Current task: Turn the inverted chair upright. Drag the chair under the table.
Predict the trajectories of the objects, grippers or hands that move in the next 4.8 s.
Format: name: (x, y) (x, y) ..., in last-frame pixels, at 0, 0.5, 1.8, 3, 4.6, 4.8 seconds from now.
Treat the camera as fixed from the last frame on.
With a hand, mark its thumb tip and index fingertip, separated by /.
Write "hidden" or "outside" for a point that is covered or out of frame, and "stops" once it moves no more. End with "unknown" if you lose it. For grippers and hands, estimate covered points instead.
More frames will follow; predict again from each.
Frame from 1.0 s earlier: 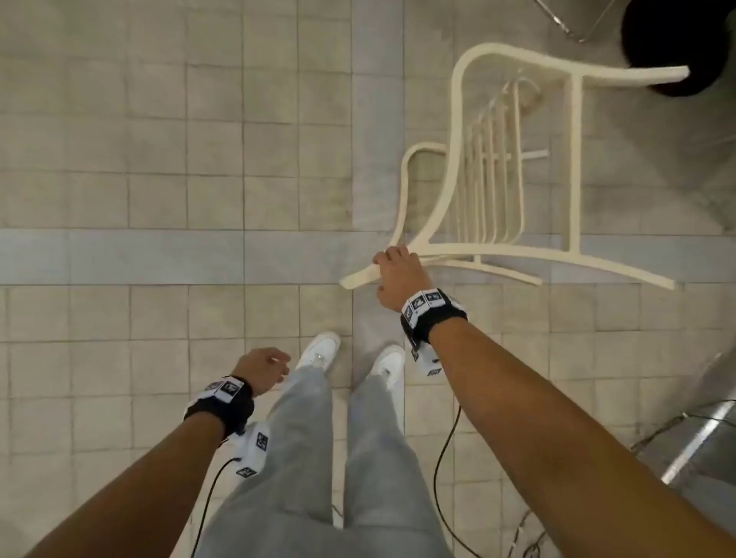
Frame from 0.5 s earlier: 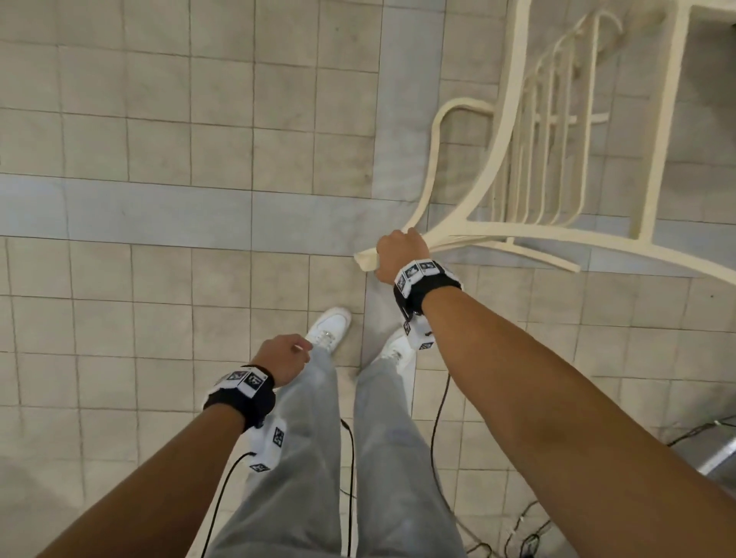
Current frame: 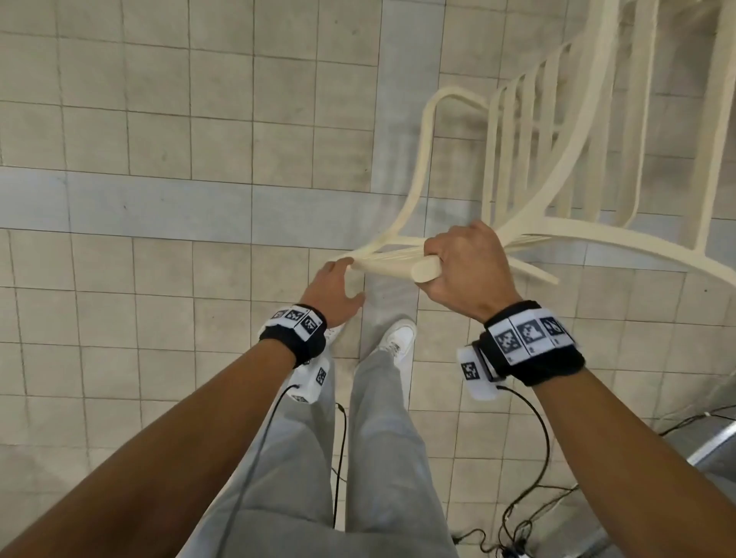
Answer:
cream slatted armchair: (535, 167) (562, 185) (720, 329) (682, 328) outside outside
left hand: (365, 296)/(350, 264) (333, 259)/(340, 244) (456, 311)/(490, 312) (547, 353)/(540, 333) (427, 179)/(427, 192) (463, 147)/(471, 159)
right hand: (417, 267)/(430, 271) (435, 284)/(462, 295) outside (621, 459)/(618, 447) outside outside

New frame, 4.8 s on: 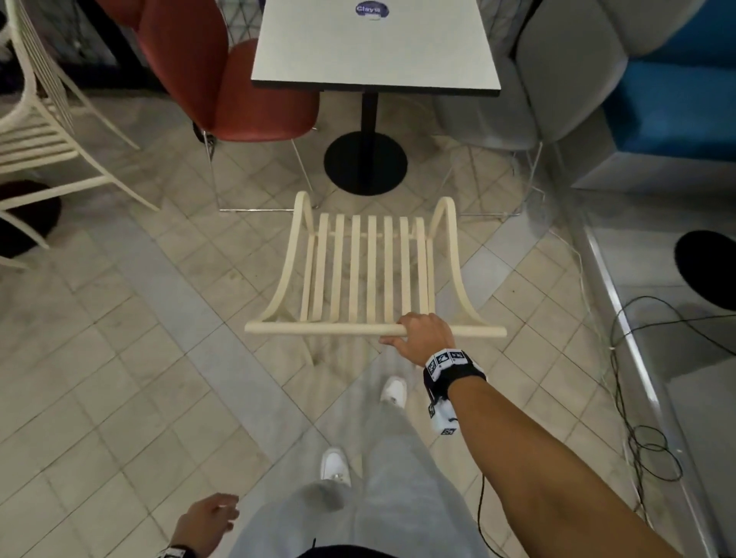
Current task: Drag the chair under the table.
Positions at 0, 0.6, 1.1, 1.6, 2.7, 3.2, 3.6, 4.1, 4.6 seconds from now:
cream slatted armchair: (370, 274) (381, 204) (380, 197) (371, 165) (386, 145) (381, 129) (381, 126) (383, 120) (382, 119)
left hand: (227, 512)/(238, 512) (279, 417)/(283, 424) (268, 381)/(271, 388) (264, 344)/(265, 348) (333, 193)/(321, 194) (339, 169)/(327, 170) (342, 165)/(330, 166) (341, 156)/(329, 155) (341, 155)/(329, 153)
right hand: (377, 338)/(404, 335) (387, 256)/(408, 256) (388, 250)/(405, 253) (383, 206)/(404, 217) (434, 197)/(438, 195) (435, 183)/(440, 177) (438, 174)/(442, 170) (436, 168)/(440, 164) (433, 168)/(438, 165)

